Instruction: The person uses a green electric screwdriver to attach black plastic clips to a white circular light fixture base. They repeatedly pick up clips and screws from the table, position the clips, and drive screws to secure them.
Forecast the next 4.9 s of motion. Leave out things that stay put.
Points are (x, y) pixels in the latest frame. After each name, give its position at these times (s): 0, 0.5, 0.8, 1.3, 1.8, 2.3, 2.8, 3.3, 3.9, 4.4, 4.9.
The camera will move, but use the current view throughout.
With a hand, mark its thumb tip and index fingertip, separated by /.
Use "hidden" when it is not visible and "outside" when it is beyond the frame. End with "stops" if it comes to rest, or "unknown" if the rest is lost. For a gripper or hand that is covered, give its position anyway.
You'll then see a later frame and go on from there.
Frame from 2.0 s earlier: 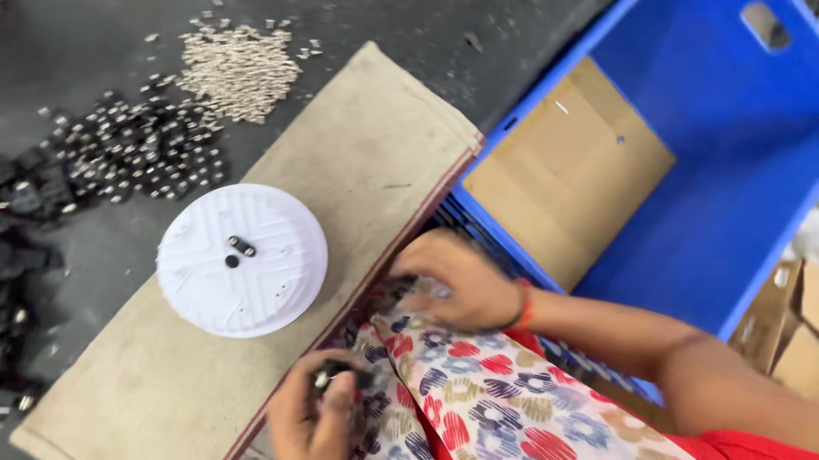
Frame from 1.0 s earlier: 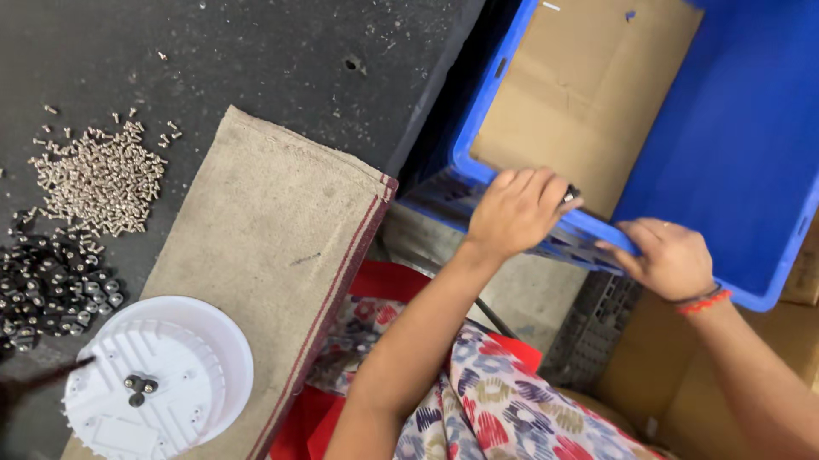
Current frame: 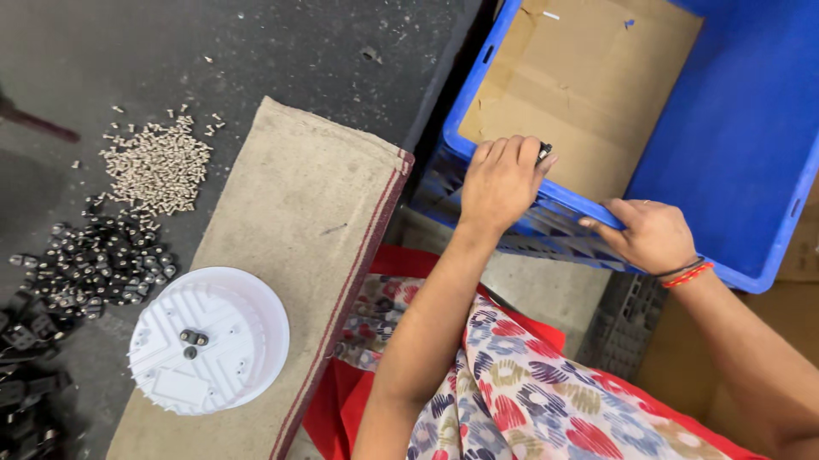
blue plastic crate: (640, 128) (477, 215) stops
white round light fixture base: (207, 341) (207, 341) (207, 341) (207, 341) (209, 325) (223, 317) stops
black plastic spring clip: (543, 152) (375, 311) (353, 384) (310, 401) (266, 343) (283, 328) (276, 341) (274, 339) stops
left hand: (553, 157)/(533, 151) (389, 313)/(378, 293) (350, 397)/(349, 361) (334, 421)/(310, 404) (266, 358)/(210, 368) (285, 343)/(312, 358) (284, 347)/(318, 341) (278, 347)/(318, 343) (275, 349)/(314, 349) stops
right hand: (583, 224)/(606, 215) (420, 317)/(405, 285) (375, 391)/(365, 373) (329, 382)/(305, 375) (311, 348)/(318, 327) (324, 343)/(329, 326) (257, 122)/(265, 129) (231, 105)/(228, 95) (242, 110)/(235, 109) (256, 316)/(239, 321) (236, 349)/(218, 335)

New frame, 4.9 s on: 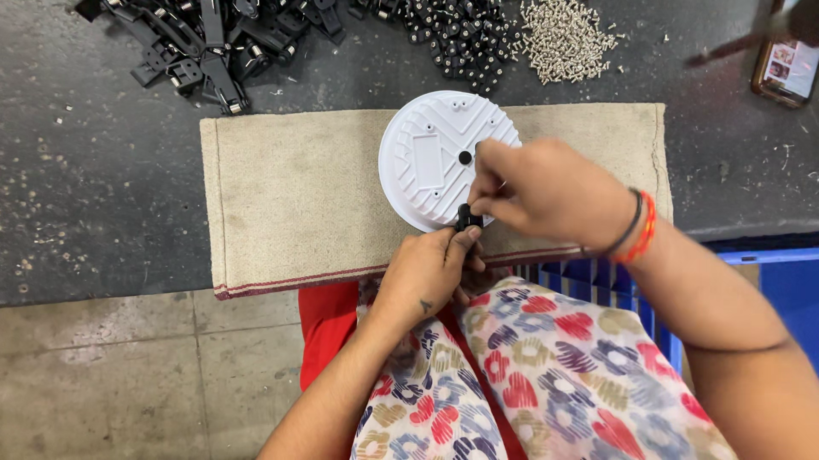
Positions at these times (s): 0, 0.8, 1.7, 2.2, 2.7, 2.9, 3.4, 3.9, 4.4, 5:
green electric screwdriver: (796, 26) (796, 26) (796, 26) (673, 156) (660, 173) (665, 161) (655, 172) (743, 132) outside outside

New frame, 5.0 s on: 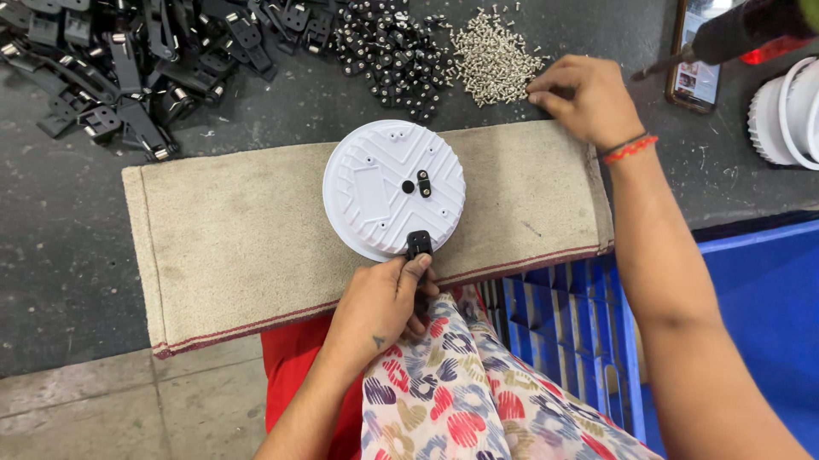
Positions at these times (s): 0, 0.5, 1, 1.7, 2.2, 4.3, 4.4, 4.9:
black plastic spring clip: (418, 245) (404, 243) (399, 247) (418, 248) (422, 244) (400, 259) (399, 259) (395, 265)
green electric screwdriver: (761, 28) (761, 28) (761, 28) (761, 28) (761, 28) (664, 131) (630, 168) (627, 204)
right hand: (536, 97)/(535, 86) (442, 238)/(435, 224) (453, 246)/(425, 232) (571, 82)/(568, 75) (555, 84)/(555, 74) (688, 91)/(713, 29) (634, 136)/(659, 88) (601, 204)/(639, 166)

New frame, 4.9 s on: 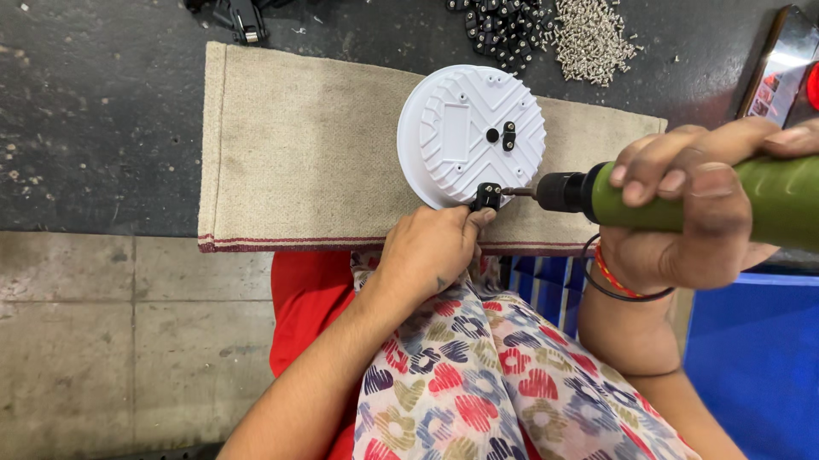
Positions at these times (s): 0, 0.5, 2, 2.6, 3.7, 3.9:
white round light fixture base: (472, 138) (472, 138) (472, 138) (472, 138) (470, 181) (466, 157)
black plastic spring clip: (488, 197) (489, 197) (487, 199) (485, 200) (498, 83) (498, 83)
green electric screwdriver: (710, 198) (701, 198) (695, 188) (710, 158) outside (799, 136)
left hand: (483, 213)/(469, 233) (487, 213)/(466, 236) (484, 213)/(469, 243) (482, 216)/(467, 253) (501, 163)/(467, 99) (482, 138)/(467, 79)
right hand: (720, 177)/(770, 147) (680, 180)/(735, 136) (660, 170)/(720, 147) (669, 153)/(748, 95) outside (772, 122)/(814, 108)

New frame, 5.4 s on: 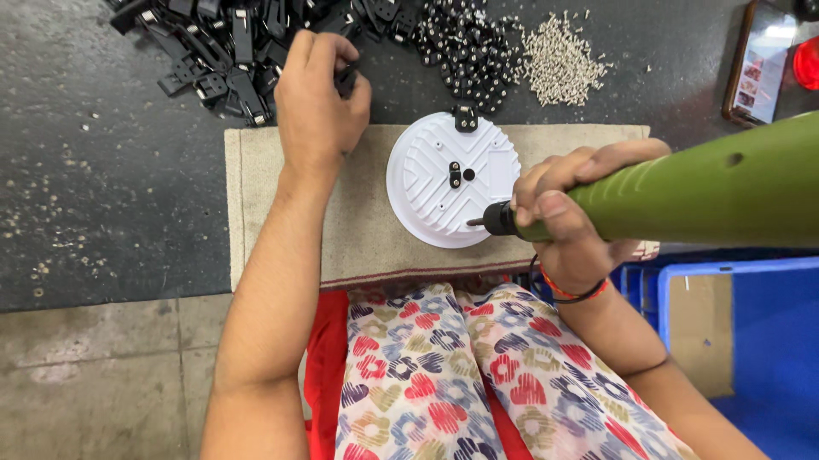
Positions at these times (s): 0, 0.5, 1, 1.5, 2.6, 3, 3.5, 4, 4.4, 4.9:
black plastic spring clip: (344, 79) (331, 53) (486, 240) (473, 318) (467, 231) (470, 232) (469, 234) (468, 227) stops
green electric screwdriver: (678, 195) (772, 140) (756, 111) stops
left hand: (356, 77)/(347, 54) (348, 50)/(349, 21) (470, 221)/(497, 204) (474, 342)/(482, 302) (467, 242)/(451, 255) (473, 244)/(467, 263) (471, 242)/(481, 269) (471, 236)/(481, 267) stops
right hand: (549, 190)/(595, 170) (681, 175)/(715, 126) (491, 252)/(509, 223) (493, 328)/(494, 310) (457, 271)/(462, 274) (461, 286)/(463, 306) (590, 183)/(583, 198) (595, 96)/(596, 92) (593, 95)/(595, 87) (600, 103)/(605, 91)

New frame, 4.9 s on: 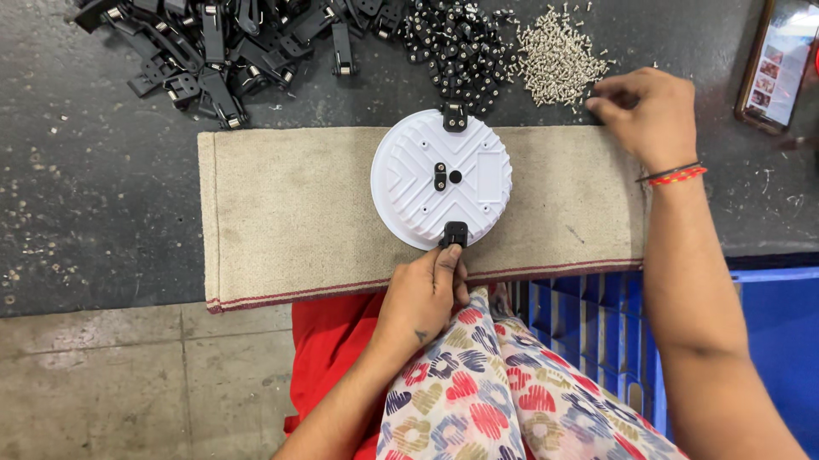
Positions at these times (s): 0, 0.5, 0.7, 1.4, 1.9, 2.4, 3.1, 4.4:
right hand: (597, 105)/(602, 91) (584, 98)/(590, 88) (583, 98)/(585, 91) (480, 247)/(479, 232) (480, 244)/(473, 227) (474, 232)/(479, 220) (471, 230)/(476, 215) (509, 201)/(499, 193)

